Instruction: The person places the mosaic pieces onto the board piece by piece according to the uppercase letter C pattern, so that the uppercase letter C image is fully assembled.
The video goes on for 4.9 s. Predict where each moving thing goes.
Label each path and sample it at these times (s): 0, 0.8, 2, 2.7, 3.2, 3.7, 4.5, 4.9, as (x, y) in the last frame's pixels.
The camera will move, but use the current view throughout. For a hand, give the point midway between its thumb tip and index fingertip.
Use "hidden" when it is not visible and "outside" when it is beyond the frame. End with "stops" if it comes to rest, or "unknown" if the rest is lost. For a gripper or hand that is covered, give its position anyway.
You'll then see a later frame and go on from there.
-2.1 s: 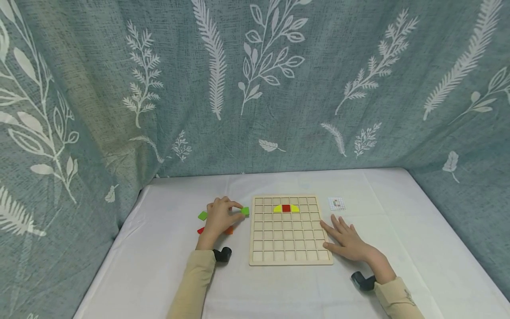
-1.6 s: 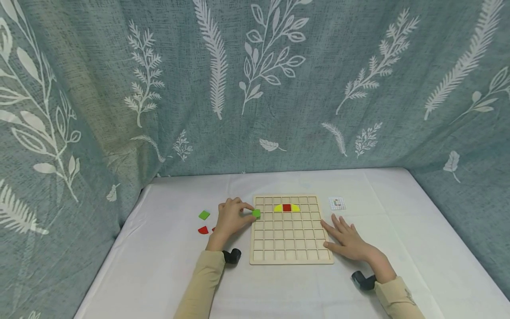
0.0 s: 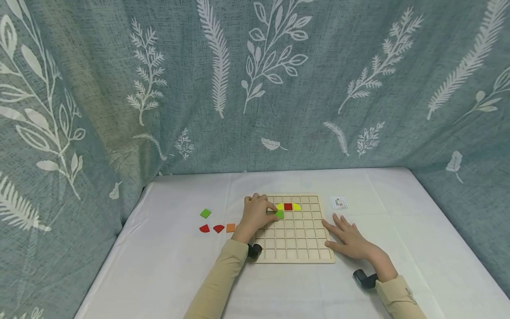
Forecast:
green square tile: (206, 213) (206, 213) hidden (206, 213) (205, 214) (209, 212) (226, 210) (233, 211)
left hand: (268, 213) (260, 211) (217, 212) (198, 211) (196, 211) (200, 210) (216, 209) (223, 211)

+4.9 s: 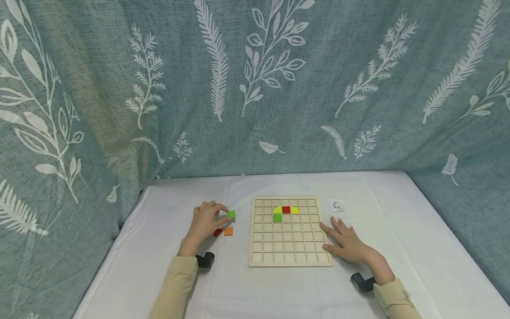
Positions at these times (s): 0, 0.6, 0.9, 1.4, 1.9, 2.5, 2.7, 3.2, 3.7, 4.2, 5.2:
green square tile: (231, 214) (245, 217) (251, 218) (260, 221) (266, 222) (274, 224) stops
left hand: (221, 214) (235, 217) (240, 217) (250, 220) (256, 221) (264, 222) (265, 223) (266, 224) (268, 224) (259, 226) (239, 228)

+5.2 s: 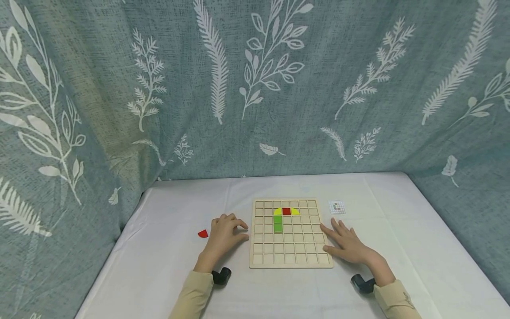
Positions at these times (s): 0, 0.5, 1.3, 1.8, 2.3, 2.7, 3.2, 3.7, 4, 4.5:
red quarter-circle tile: (203, 234) (203, 234) (203, 234) (203, 234) (203, 235) (206, 235) (213, 235) (222, 236) (230, 236) (248, 234)
left hand: (239, 230) (226, 230) (203, 231) (198, 232) (198, 233) (201, 233) (208, 234) (217, 236) (225, 236) (242, 234)

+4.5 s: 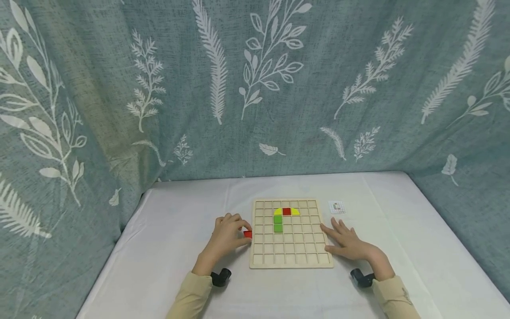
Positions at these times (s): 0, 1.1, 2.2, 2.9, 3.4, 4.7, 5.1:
red quarter-circle tile: (248, 234) (276, 234) (279, 237) stops
left hand: (242, 234) (270, 233) (273, 235) (264, 231) (250, 229) (221, 229) (218, 232)

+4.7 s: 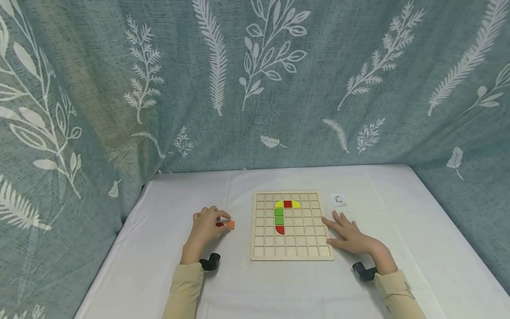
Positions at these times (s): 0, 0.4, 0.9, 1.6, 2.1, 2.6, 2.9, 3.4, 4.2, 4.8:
orange square tile: (230, 225) (230, 225) (234, 222) (248, 222) (259, 224) (267, 228) (272, 230) (282, 229) (290, 230) (290, 231)
left hand: (222, 222) (219, 224) (223, 222) (236, 221) (246, 224) (254, 227) (260, 228) (269, 228) (277, 228) (278, 230)

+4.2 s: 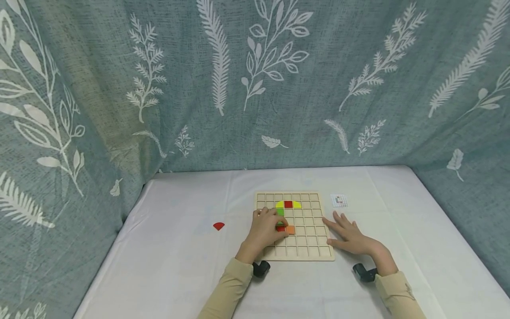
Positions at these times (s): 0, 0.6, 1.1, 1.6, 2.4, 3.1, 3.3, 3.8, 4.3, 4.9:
red quarter-circle tile: (218, 226) (218, 226) (218, 226) (218, 226) (218, 226) (218, 226) (218, 226) (219, 226) (230, 224) (242, 225)
left hand: (278, 228) (278, 229) (274, 229) (262, 229) (235, 229) (213, 227) (210, 225) (211, 224) (221, 223) (233, 223)

